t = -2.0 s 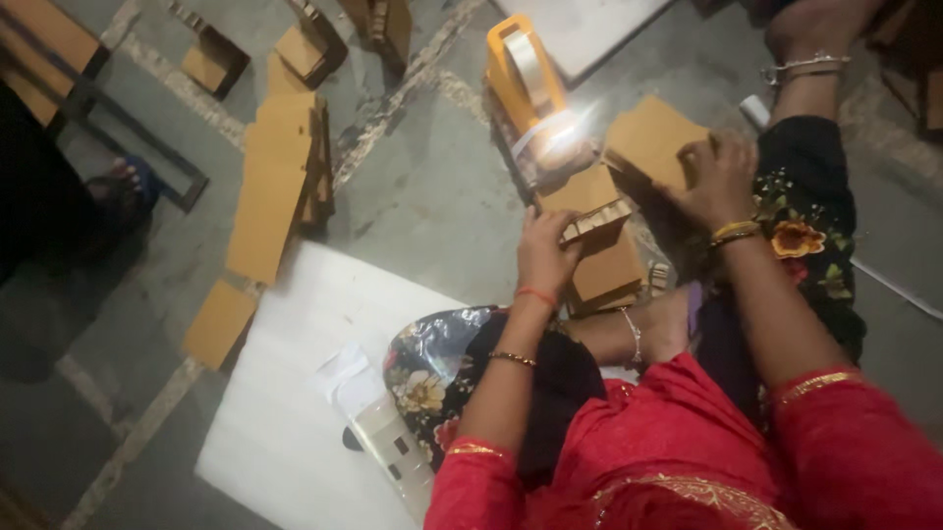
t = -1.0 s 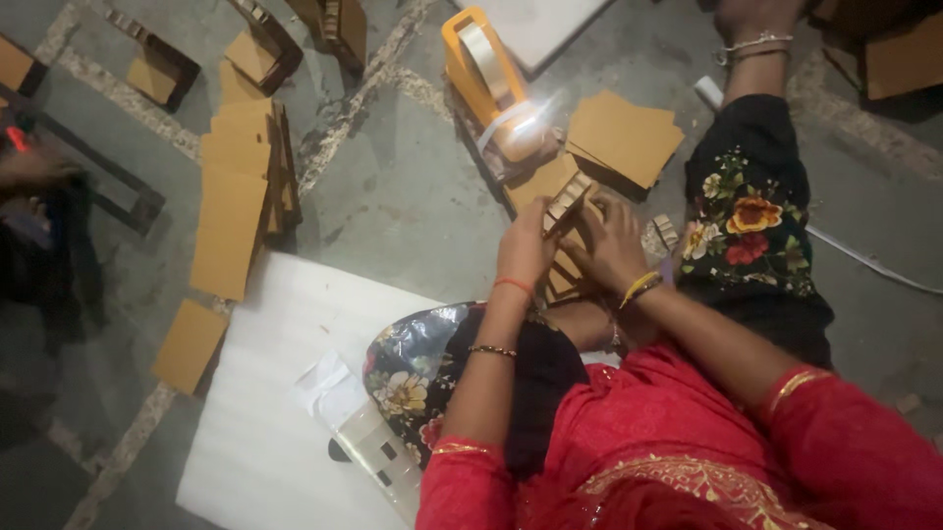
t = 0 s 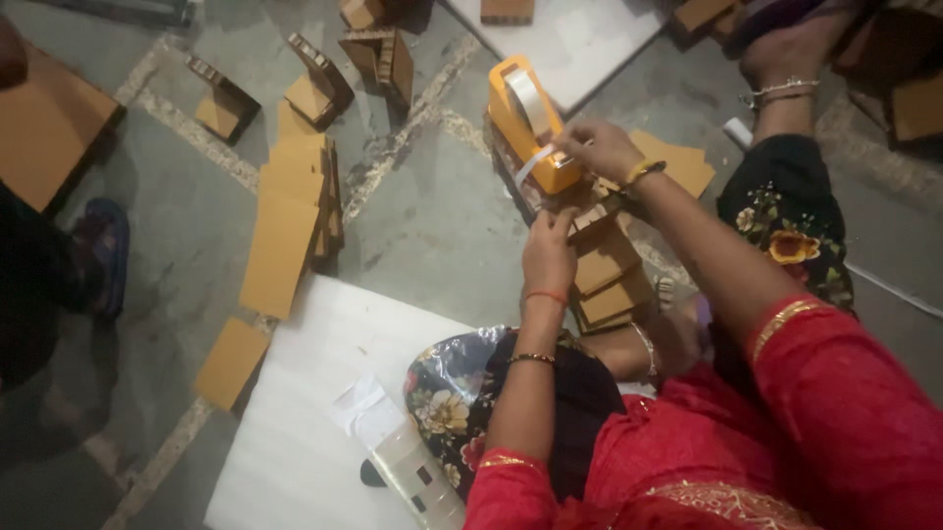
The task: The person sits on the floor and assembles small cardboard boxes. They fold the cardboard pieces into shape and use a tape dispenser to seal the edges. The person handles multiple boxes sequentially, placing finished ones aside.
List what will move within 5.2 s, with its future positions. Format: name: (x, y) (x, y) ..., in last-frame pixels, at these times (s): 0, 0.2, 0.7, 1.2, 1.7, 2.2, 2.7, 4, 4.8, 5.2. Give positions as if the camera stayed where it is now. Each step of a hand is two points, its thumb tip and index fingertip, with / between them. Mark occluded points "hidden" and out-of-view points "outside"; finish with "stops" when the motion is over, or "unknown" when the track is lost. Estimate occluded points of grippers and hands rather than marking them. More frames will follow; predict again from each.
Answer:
honeycomb cardboard corner piece: (598, 244) (596, 243) (594, 237) (598, 247) (596, 235) (616, 233) (618, 231) (624, 224) stops
left hand: (564, 244)/(576, 212) (559, 245)/(570, 212) (568, 244)/(573, 213) (567, 254)/(573, 218) (562, 240)/(569, 204) (580, 240)/(606, 214) (582, 233)/(605, 208) (589, 233)/(604, 205) (589, 236)/(606, 203) (596, 240)/(608, 206)
right hand: (559, 144)/(567, 143) (559, 145)/(576, 156) (601, 232)/(614, 235) (570, 183)/(575, 185) (584, 189)/(582, 190) (620, 200)/(613, 200) (522, 98)/(510, 64) (561, 144)/(534, 98) (547, 93)/(548, 89) (548, 52)/(554, 55)

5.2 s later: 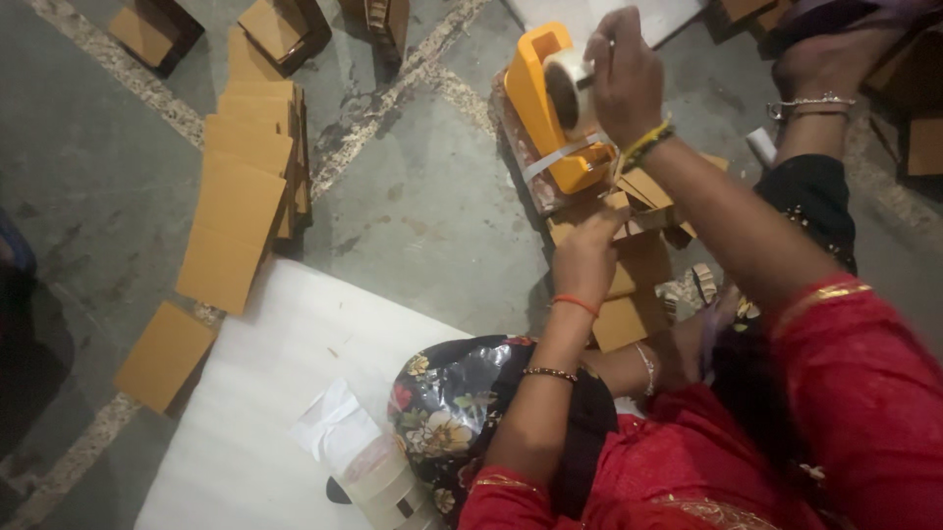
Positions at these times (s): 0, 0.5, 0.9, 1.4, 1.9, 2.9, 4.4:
roll of clear tape: (569, 90) (560, 86) (556, 77) (558, 82) (560, 76) (557, 75) (563, 70)
right hand: (596, 24)/(600, 29) (580, 53)/(585, 52) (577, 44)/(580, 41) (566, 55)/(569, 47) (565, 66)/(567, 46) (564, 98)/(565, 53) (563, 103)/(579, 46)

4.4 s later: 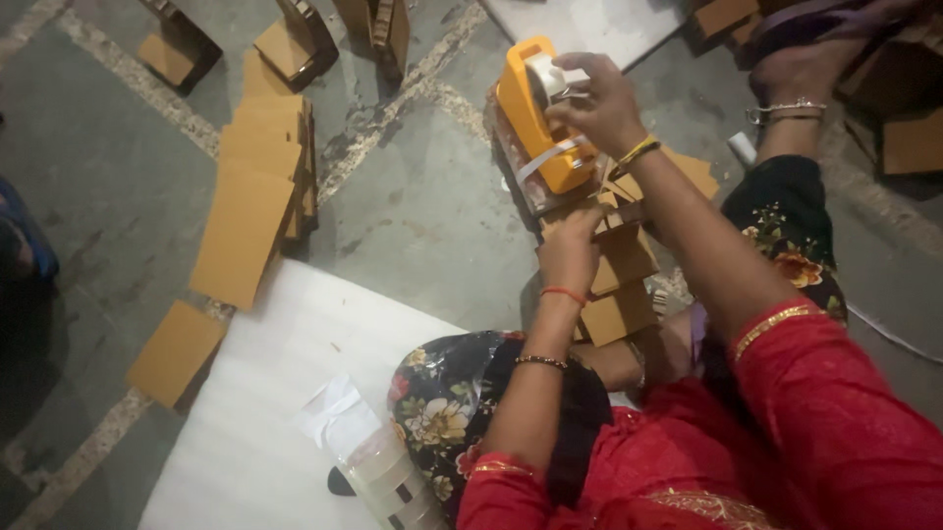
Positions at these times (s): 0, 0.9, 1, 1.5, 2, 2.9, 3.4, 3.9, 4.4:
honeycomb cardboard corner piece: (622, 238) (607, 251) (608, 248) (576, 240) (564, 245) (604, 263) (599, 246) (596, 260) (603, 264)
roll of clear tape: (545, 88) (541, 108) stops
left hand: (587, 243)/(605, 211) (572, 242)/(589, 214) (578, 247)/(585, 214) (559, 266)/(510, 220) (554, 269)/(498, 234) (597, 264)/(581, 206) (572, 249)/(574, 223) (576, 257)/(580, 233) (568, 252)/(580, 228)
right hand: (545, 116)/(556, 65) (631, 247)/(630, 236) (635, 247)/(636, 235) (606, 244)/(606, 236) (590, 245)/(589, 234) (617, 260)/(619, 252) (608, 262)/(614, 249) (598, 277)/(602, 256) (571, 209)/(575, 205)

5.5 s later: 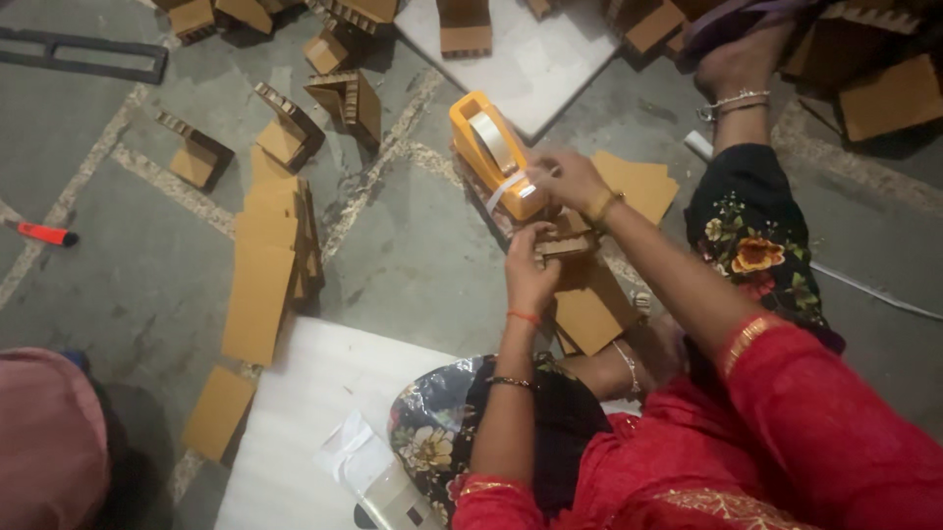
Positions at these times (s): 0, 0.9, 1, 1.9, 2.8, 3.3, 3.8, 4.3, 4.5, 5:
honeycomb cardboard corner piece: (567, 250) (565, 248) (566, 247) (668, 285) hidden hidden hidden hidden hidden hidden
honeycomb cardboard corner piece: (464, 25) (464, 25) (464, 25) (464, 25) (464, 25) (600, 51) (592, 312) (584, 298) (586, 294) (567, 298)
flat brown cardboard square: hidden hidden hidden (622, 181) (622, 181) (622, 181) (622, 181) (622, 181) (607, 180) (589, 242)
left hand: (549, 260)/(548, 232) (548, 255)/(539, 231) (548, 255)/(539, 231) (637, 285)/(622, 269) (587, 281)/(571, 291) (592, 251)/(581, 273) (530, 268)/(514, 253) (565, 296)/(571, 268) (561, 297)/(572, 266) (542, 285)/(542, 266)
right hand: (526, 174)/(525, 166) (550, 204)/(551, 186) (540, 202)/(543, 201) (690, 313)/(683, 269) (457, 12)/outside (634, 41)/(648, 12) (612, 293)/(582, 281) (604, 221)/(609, 194) (615, 214)/(622, 169) (605, 292)/(619, 243)

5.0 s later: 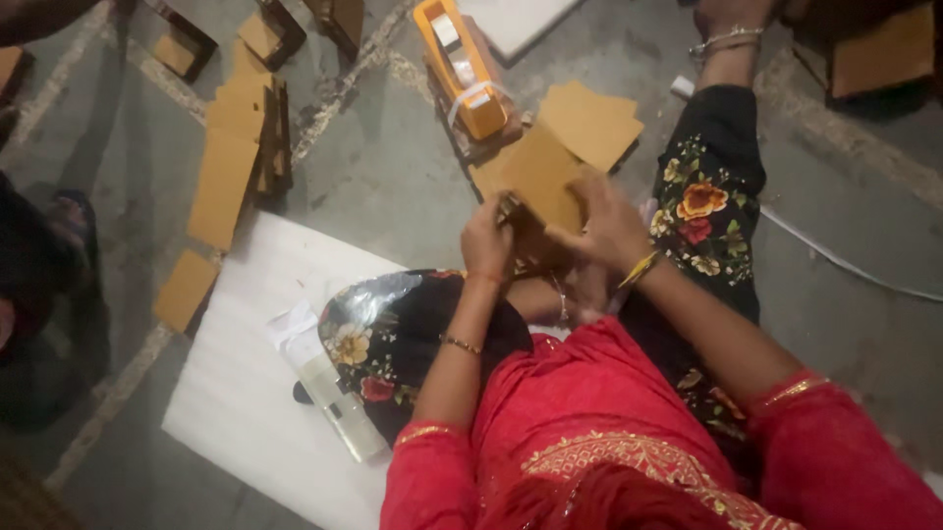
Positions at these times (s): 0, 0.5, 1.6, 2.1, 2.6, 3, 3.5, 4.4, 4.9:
honeycomb cardboard corner piece: (528, 236) (531, 203) (543, 220) (541, 218) (543, 218) (545, 218) (545, 205) (542, 194) (541, 195)
flat brown cardboard square: (542, 180) (539, 201) (540, 211) (539, 206) (539, 208) (540, 209) (537, 200) (523, 180) (522, 181)
left hand: (499, 219)/(502, 200) (525, 227)/(517, 183) (501, 236)/(498, 232) (387, 212)/(341, 192) (505, 256)/(498, 252) (426, 181)/(397, 165) (506, 201)/(512, 171) (499, 190)/(504, 154) (499, 192)/(507, 162)
right hand: (552, 232)/(573, 184) (525, 238)/(555, 195) (567, 205)/(555, 176) (564, 202)/(552, 173) (563, 200)/(552, 173) (563, 202)/(554, 173) (544, 168)/(546, 152) (542, 175)/(548, 185) (513, 135)/(520, 138)

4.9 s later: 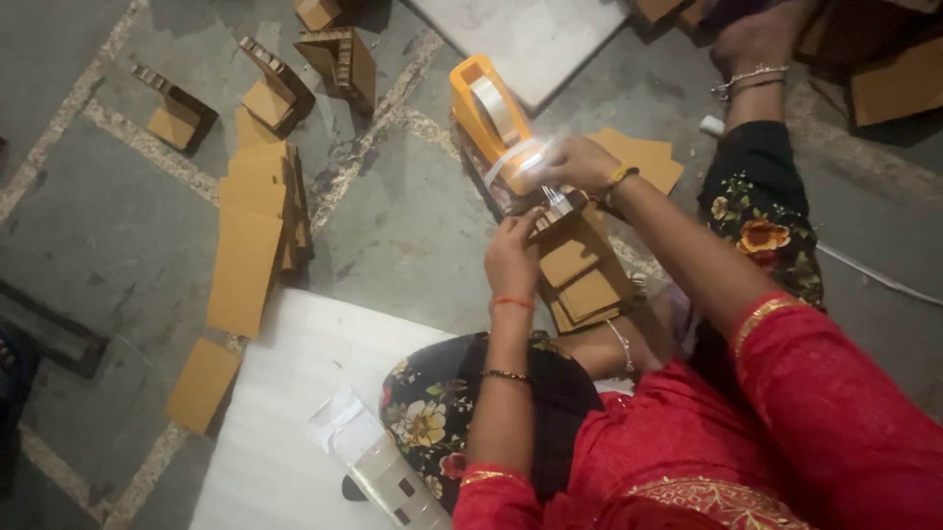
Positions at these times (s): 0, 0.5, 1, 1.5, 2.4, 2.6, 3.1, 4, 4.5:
honeycomb cardboard corner piece: (564, 237) (588, 242) (558, 212) (563, 248) (567, 232) (564, 230) (589, 244) (573, 248) (562, 245)
left hand: (535, 242)/(543, 211) (557, 245)/(576, 226) (551, 246)/(514, 234) (550, 251)/(538, 209) (539, 242)/(542, 211) (530, 237)/(539, 207) (565, 252)/(576, 231) (550, 249)/(545, 226) (548, 243)/(539, 218)
right hand: (541, 181)/(545, 182) (610, 195)/(595, 197) (593, 208)/(606, 175) (581, 239)/(560, 215) (591, 213)/(597, 208) (558, 193)/(543, 177) (589, 208)/(585, 196) (566, 163)/(570, 153) (573, 209)/(574, 217)

